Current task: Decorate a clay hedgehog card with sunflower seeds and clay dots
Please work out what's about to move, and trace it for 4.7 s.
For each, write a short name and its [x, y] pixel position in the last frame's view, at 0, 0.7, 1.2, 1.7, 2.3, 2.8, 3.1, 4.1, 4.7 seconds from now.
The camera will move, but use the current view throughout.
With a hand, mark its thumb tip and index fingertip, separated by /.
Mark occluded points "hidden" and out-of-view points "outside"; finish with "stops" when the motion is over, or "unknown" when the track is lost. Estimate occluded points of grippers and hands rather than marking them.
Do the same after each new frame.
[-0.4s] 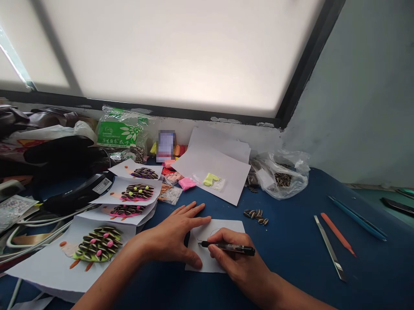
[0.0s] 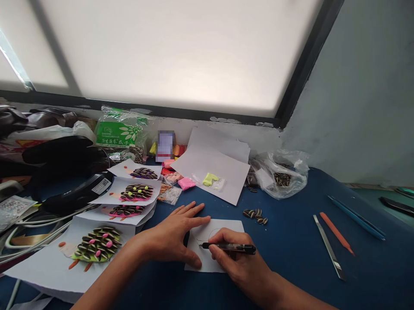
black marker pen: [228, 247] [232, 243] [235, 239] [237, 236] [242, 229] [246, 224] [248, 221] [223, 241] [223, 241]
right hand: [211, 246]/[209, 252] [216, 246]/[217, 256] [219, 245]/[222, 254] [226, 243]/[229, 250] [235, 236]/[238, 247] [242, 234]/[245, 243] [241, 231]/[246, 239] [206, 242]/[202, 245] [208, 242]/[205, 248]

